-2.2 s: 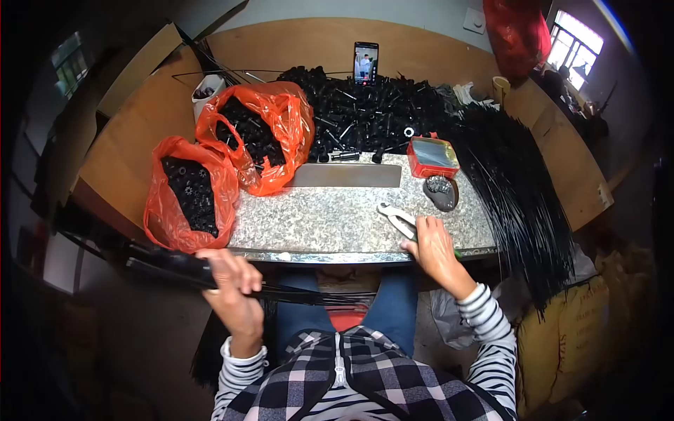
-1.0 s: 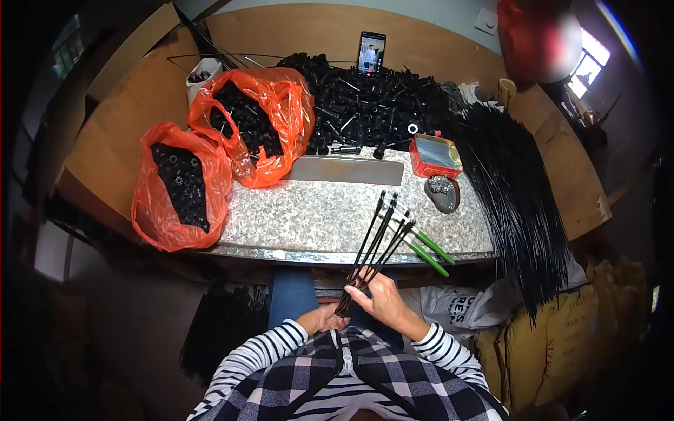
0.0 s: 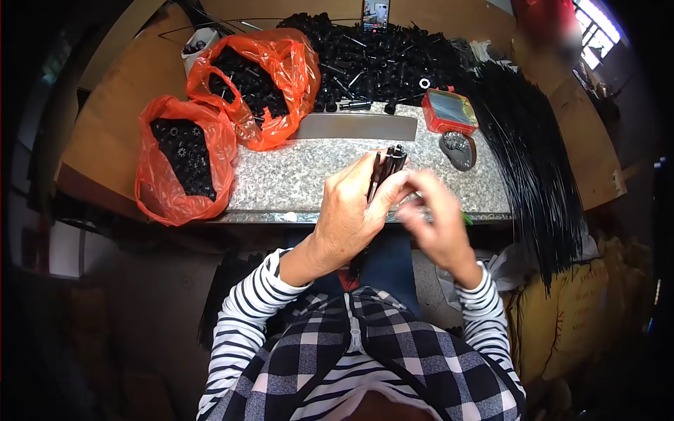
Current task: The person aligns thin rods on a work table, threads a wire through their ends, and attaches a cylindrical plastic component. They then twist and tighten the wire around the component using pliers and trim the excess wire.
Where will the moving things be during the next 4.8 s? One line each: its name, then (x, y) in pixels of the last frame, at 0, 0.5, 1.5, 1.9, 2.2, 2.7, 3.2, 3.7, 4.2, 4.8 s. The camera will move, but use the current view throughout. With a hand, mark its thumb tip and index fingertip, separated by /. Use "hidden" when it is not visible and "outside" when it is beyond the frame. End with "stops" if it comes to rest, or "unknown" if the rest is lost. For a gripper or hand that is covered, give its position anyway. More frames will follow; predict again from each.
bundle of thin black rods with wire: (375, 205) (381, 204) (384, 206) (386, 206) (390, 205) (388, 210) (383, 215) (370, 208) stops
left hand: (399, 178)/(396, 163) (385, 167)/(392, 157) (390, 175)/(397, 158) (395, 177)/(400, 159) (399, 193)/(398, 148) (410, 185)/(401, 158) (400, 187)/(392, 171) (379, 174)/(365, 159) (372, 171)/(370, 150) (380, 181)/(378, 140)
right hand: (391, 218)/(398, 184) (395, 168)/(402, 138) (397, 174)/(415, 136) (399, 179)/(413, 140) (404, 177)/(419, 139) (411, 173)/(420, 133) (407, 181)/(399, 163) (378, 169)/(380, 149) (383, 167)/(392, 130) (383, 177)/(400, 143)

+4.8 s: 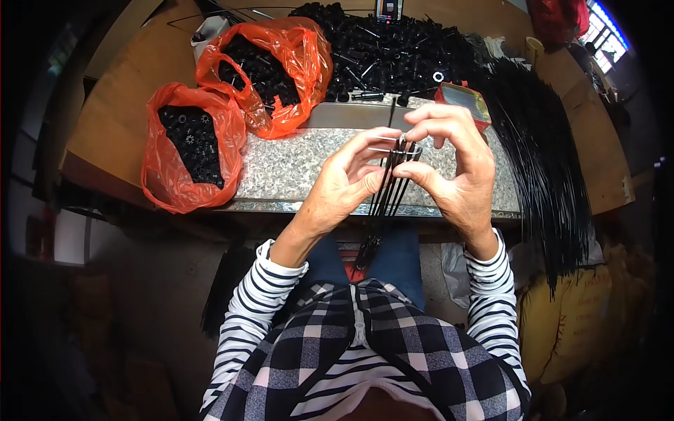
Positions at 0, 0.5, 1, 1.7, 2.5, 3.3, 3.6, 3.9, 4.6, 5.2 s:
bundle of thin black rods with wire: (384, 204) (387, 205) (392, 203) (395, 211) (396, 236) (380, 199) (380, 200) (381, 203) (391, 205) (385, 209)
left hand: (393, 174)/(391, 131) (388, 177)/(385, 157) (393, 174)/(388, 166) (318, 183)/(301, 177) (329, 173)/(327, 142) (364, 145)/(365, 134) (367, 148)/(365, 141) (380, 160)/(379, 148) (300, 141)/(325, 128) (382, 149)/(382, 137)
right hand: (396, 170)/(415, 135) (401, 166)/(414, 131) (404, 163)/(418, 128) (435, 146)/(436, 141) (456, 224)/(453, 197) (394, 132)/(386, 123) (390, 133)/(384, 124) (393, 133)/(386, 117) (406, 142)/(406, 141) (401, 142)/(401, 133)

